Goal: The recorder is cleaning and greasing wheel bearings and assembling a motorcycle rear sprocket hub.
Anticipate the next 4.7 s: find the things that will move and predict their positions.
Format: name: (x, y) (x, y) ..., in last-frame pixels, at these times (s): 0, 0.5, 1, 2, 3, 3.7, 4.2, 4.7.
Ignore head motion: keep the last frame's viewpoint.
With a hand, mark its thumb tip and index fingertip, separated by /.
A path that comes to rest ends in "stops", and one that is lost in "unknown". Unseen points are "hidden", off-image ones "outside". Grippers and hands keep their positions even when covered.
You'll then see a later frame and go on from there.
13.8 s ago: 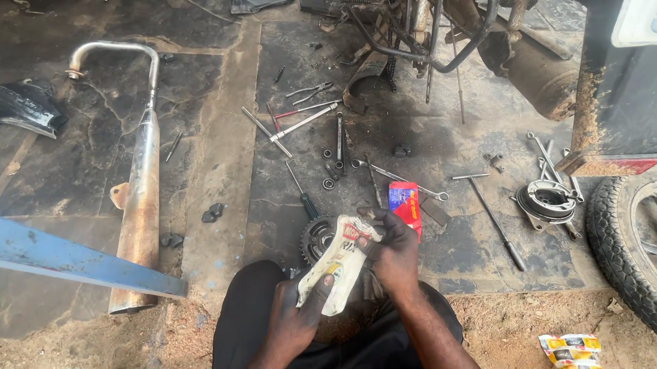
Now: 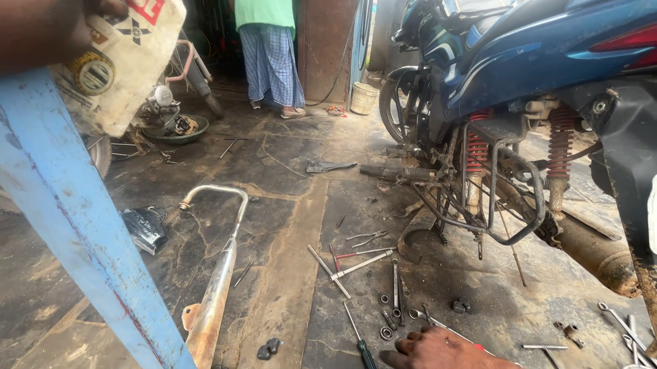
white grease pouch: hidden hidden (339, 350) outside outside outside outside outside

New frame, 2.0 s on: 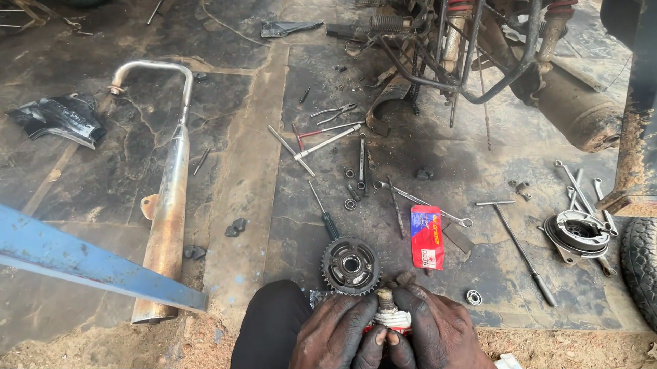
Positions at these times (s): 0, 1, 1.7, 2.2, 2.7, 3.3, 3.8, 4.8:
white grease pouch: (388, 323) (398, 340) outside outside outside (271, 331) (253, 299) (262, 331)
green-handled screwdriver: (323, 212) (323, 212) (323, 212) (323, 212) (323, 212) (321, 203) (356, 225) (310, 298)
steel ball bearing: hidden hidden hidden hidden hidden hidden (411, 267) (374, 363)
left hand: (380, 325)/(370, 299) (389, 341)/(387, 318) (371, 357)/(380, 311) outside outside (312, 345)/(302, 334) (295, 360)/(306, 335) outside/(322, 361)
right hand: (392, 325)/(395, 289) (398, 339)/(402, 319) (378, 368)/(373, 341) outside outside/(379, 356) (325, 220)/(332, 210) (403, 266)/(393, 249) outside/(332, 341)

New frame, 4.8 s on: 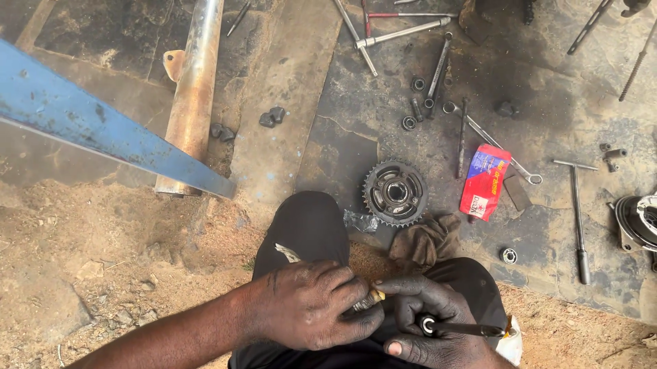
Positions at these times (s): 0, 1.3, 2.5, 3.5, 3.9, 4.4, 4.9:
white grease pouch: (320, 279) (306, 270) (346, 240) (360, 122) (359, 129) stops
green-handled screwdriver: (457, 328) (535, 268) (471, 277) (474, 155) (451, 182) (458, 201) (426, 192)
steel ball bearing: (428, 325) hidden (456, 289) hidden hidden hidden hidden
left hand: (352, 332)/(377, 317) (352, 342)/(372, 323) (334, 248)/(357, 219) (412, 118)/(416, 89) (454, 180)/(454, 176) (452, 207)/(461, 197) (413, 204)/(436, 187)
right hand: (391, 350)/(381, 287) (488, 305)/(510, 236) (450, 289)/(437, 229) (490, 154)/(483, 137) (495, 188)/(460, 159) (559, 257)/(496, 213) (527, 265)/(513, 259)

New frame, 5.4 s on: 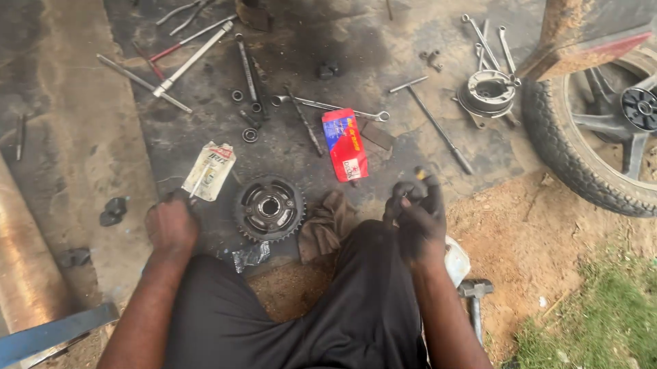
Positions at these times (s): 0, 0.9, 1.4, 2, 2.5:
green-handled screwdriver: (187, 203) (198, 237) stops
left hand: (194, 209)/(185, 199) (309, 240)/(295, 217) unknown

